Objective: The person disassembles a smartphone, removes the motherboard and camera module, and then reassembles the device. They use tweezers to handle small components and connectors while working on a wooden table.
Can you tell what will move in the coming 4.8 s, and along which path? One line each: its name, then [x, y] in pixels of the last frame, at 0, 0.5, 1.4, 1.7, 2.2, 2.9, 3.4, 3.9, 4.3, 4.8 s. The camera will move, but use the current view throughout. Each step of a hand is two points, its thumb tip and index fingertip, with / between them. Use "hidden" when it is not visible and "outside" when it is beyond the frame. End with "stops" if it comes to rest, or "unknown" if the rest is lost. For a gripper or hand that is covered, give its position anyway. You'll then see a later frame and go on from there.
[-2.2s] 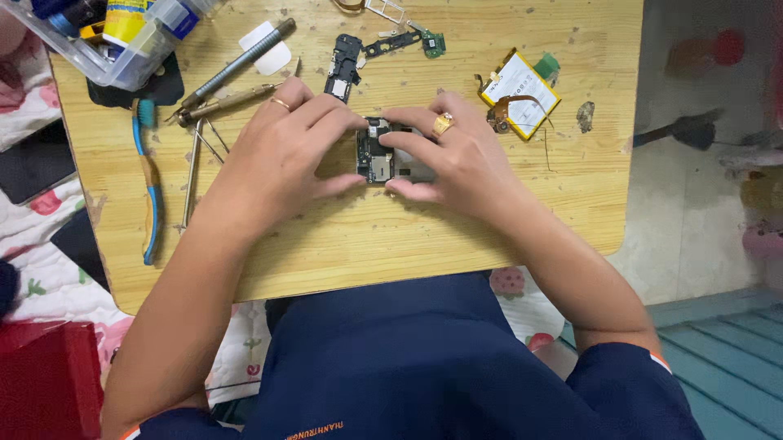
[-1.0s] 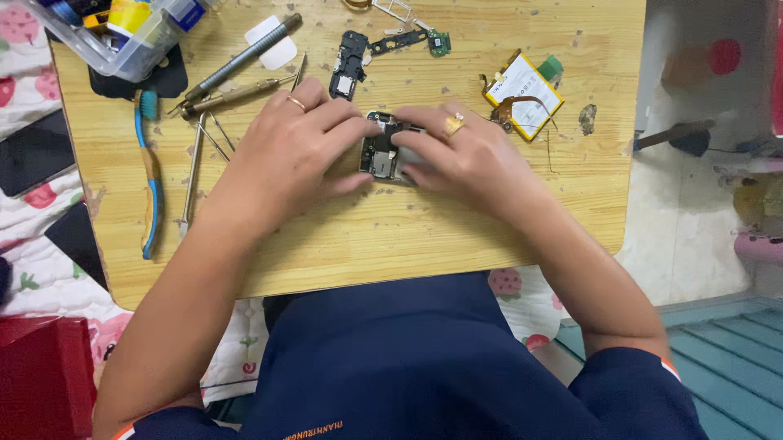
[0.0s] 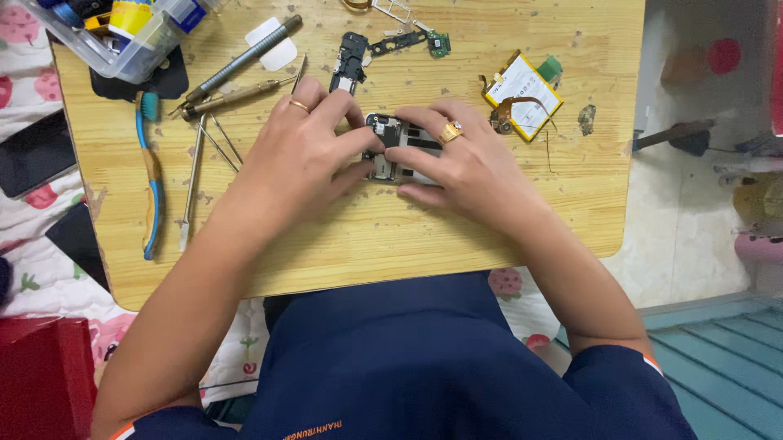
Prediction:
white smartphone frame: [418, 153] [408, 149] [401, 187] [415, 190] [414, 190] [410, 190] [413, 194] [422, 200] [418, 196] [412, 187]
black phone motherboard: [384, 149] [385, 128] [403, 141] [410, 138] [413, 139] [411, 143] [412, 147] [416, 155] [416, 150] [407, 148]
left hand: [370, 161]/[362, 147] [375, 147]/[375, 102] [390, 147]/[384, 137] [392, 151]/[379, 139] [396, 156]/[389, 137] [403, 164]/[397, 134] [402, 166]/[392, 138] [416, 174]/[405, 156] [410, 173]/[407, 151] [372, 147]/[388, 117]
right hand: [398, 175]/[396, 153] [385, 174]/[407, 133] [408, 149]/[382, 115] [402, 182]/[377, 111] [425, 149]/[379, 110] [440, 140]/[382, 111] [416, 160]/[381, 120] [418, 143]/[387, 137] [415, 166]/[390, 129] [417, 161]/[403, 128]

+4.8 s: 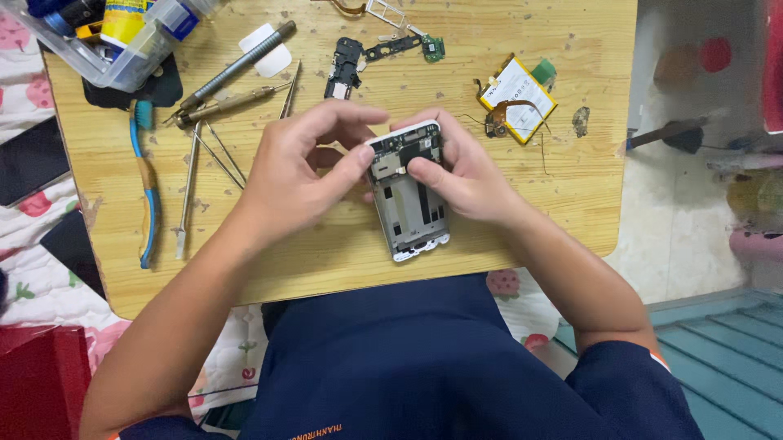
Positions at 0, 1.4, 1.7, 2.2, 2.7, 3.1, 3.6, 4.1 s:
white smartphone frame: [409, 191] [405, 171] [405, 172] [399, 172] [402, 177] [405, 179] stops
black phone motherboard: [403, 152] [408, 126] [408, 127] [408, 126] [412, 131] [416, 134] [419, 134] [424, 130]
left hand: [368, 151]/[384, 121] [365, 144]/[374, 126] [379, 151]/[371, 133] [366, 140]/[368, 120] [370, 147]/[378, 119] [373, 155]/[381, 126] [366, 150]/[375, 123] [375, 151]/[377, 135]
right hand: [413, 165]/[399, 131] [407, 149]/[410, 100] [404, 146]/[411, 101] [399, 149]/[403, 99] [400, 161]/[399, 100] [406, 165]/[404, 109] [409, 155]/[409, 107] [411, 149]/[415, 109]

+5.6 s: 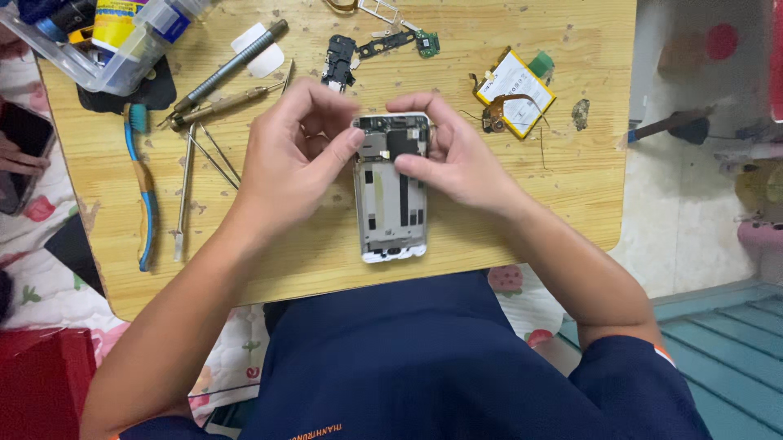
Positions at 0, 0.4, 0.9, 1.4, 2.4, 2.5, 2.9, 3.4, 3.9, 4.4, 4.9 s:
white smartphone frame: [393, 188] [399, 182] [397, 188] [394, 186] [409, 195] [411, 195] [408, 196] [407, 201] [410, 197] [409, 197] [406, 191]
black phone motherboard: [391, 139] [390, 140] [388, 148] [385, 146] [390, 157] [392, 159] [388, 158] [383, 165] [386, 157] [387, 156] [389, 148]
left hand: [361, 132]/[353, 116] [378, 150]/[373, 136] [376, 151]/[365, 145] [374, 148]/[362, 143] [383, 146]/[372, 151] [382, 142]/[367, 152] [383, 147]/[374, 142] [377, 159]/[375, 148] [383, 156]/[384, 133] [382, 152]/[387, 131] [385, 155]/[387, 125]
right hand: [394, 162]/[389, 111] [408, 142]/[397, 138] [414, 144]/[394, 148] [417, 142]/[391, 147] [401, 158]/[407, 169] [400, 161]/[406, 170] [398, 160]/[388, 147] [392, 166]/[387, 168] [401, 157]/[391, 149] stops

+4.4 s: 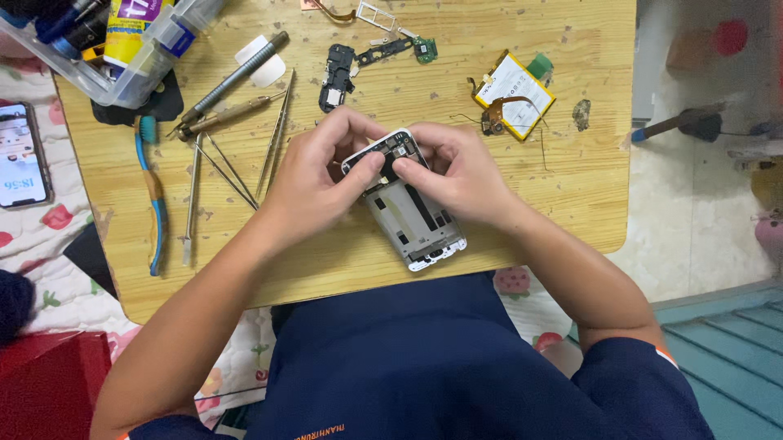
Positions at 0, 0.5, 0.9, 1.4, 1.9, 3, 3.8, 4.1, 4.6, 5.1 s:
white smartphone frame: [406, 200] [403, 194] [398, 193] [399, 171] [409, 164] [412, 175] [419, 195] [397, 157] [414, 152] [407, 147]
black phone motherboard: [384, 160] [386, 153] [382, 151] [380, 132] [392, 121] [395, 136] [403, 164] [373, 126] [373, 151] [366, 157]
left hand: [378, 156]/[383, 136] [382, 160]/[382, 130] [378, 156]/[383, 129] [373, 150]/[369, 123] [370, 165]/[383, 101] [372, 158]/[382, 130] [391, 182]/[390, 163] [368, 146]/[354, 141] [296, 101]/[306, 96] [320, 128]/[304, 128]
right hand: [397, 161]/[387, 153] [397, 157]/[388, 149] [398, 156]/[386, 139] [403, 150]/[394, 144] [406, 135]/[403, 138] [410, 135]/[406, 151] [409, 141]/[426, 175] [368, 195]/[391, 84] [398, 179]/[377, 125] [398, 182]/[371, 142]

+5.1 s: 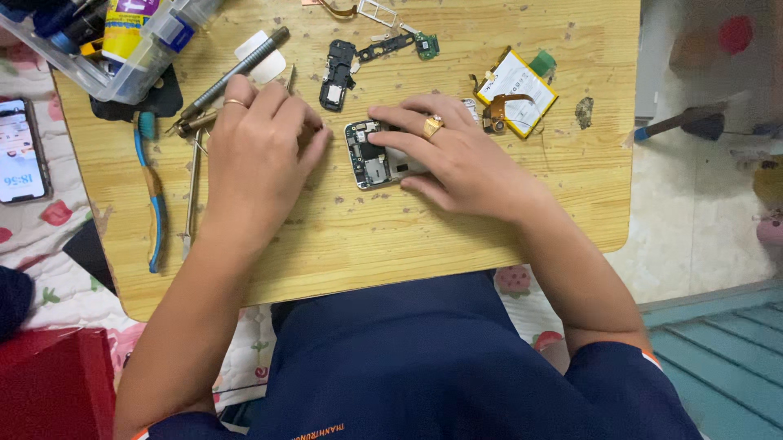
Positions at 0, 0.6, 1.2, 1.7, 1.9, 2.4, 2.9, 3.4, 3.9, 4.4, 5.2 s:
white smartphone frame: [410, 144] [409, 163] [405, 170] [408, 170] [410, 170] [408, 170] [412, 169] [410, 170] [408, 160] stops
black phone motherboard: [368, 154] [379, 137] [380, 138] [384, 138] [386, 138] [383, 138] [388, 136] [386, 138] [383, 127] stops
small camera module: [331, 132] [343, 142] [350, 141] [359, 141] [360, 142] [356, 144] [359, 142] [363, 141] [360, 129] [364, 126] hidden
left hand: [322, 124]/[307, 125] [332, 134]/[332, 130] [338, 144]/[330, 138] [356, 147]/[343, 142] [357, 154]/[343, 143] [343, 140]/[343, 140] [349, 140]/[345, 150] [353, 140]/[346, 141] [346, 132]/[348, 129] stops
right hand: [401, 180]/[374, 138] [383, 179]/[376, 134] [374, 202]/[381, 128] [372, 194]/[381, 140] [373, 190]/[374, 136] [375, 189]/[371, 137] [378, 177]/[372, 137] [370, 180]/[376, 138] [369, 176]/[381, 124] [367, 179]/[373, 122] [375, 166]/[375, 121]

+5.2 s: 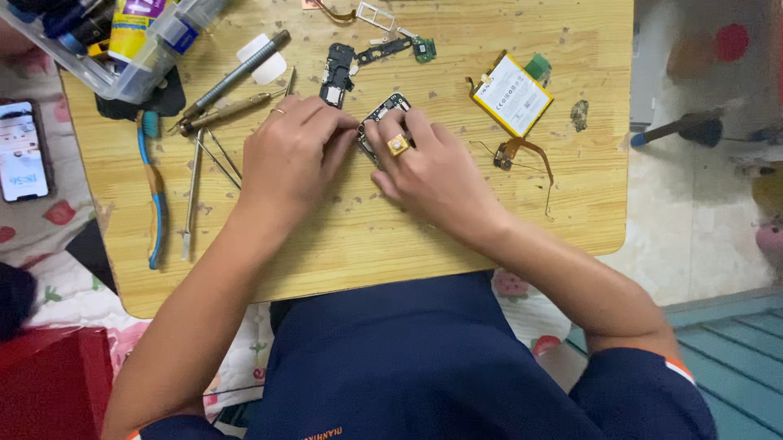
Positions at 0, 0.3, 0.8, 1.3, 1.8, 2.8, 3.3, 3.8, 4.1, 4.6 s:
white smartphone frame: [411, 160] [409, 159] [411, 160] [412, 155] [417, 147] [415, 138] [415, 141] [416, 140] [403, 149] [391, 167]
black phone motherboard: [387, 126] [385, 125] [387, 126] [382, 128] [385, 124] [381, 126] [373, 128] [372, 140] [359, 150] [349, 166]
orange flex cable: [517, 143] [517, 143] [517, 143] [517, 143] [517, 143] [517, 143] [517, 143] [510, 146] [509, 151] [533, 122]
thin antenna wire: [548, 197] [548, 197] [548, 197] [548, 197] [548, 197] [548, 197] [548, 197] [548, 197] [529, 197] [534, 182]
long metal tweezers: [290, 82] [290, 82] [269, 219] [268, 217] [289, 76] stops
left hand: [347, 131]/[348, 132] [342, 132]/[342, 131] [348, 118]/[337, 123] [340, 110]/[338, 107] [334, 131]/[344, 134] [334, 136]/[357, 131] [371, 181]/[382, 113] [382, 176]/[382, 109] [368, 189]/[371, 104] [356, 200]/[363, 121]
right hand: [373, 166]/[374, 123] [368, 174]/[374, 124] [376, 181]/[373, 120] [383, 179]/[382, 117] [386, 176]/[387, 108] [389, 170]/[386, 125] [493, 120]/[510, 89] [557, 151]/[543, 140] [533, 157]/[533, 141] [565, 130]/[554, 101]

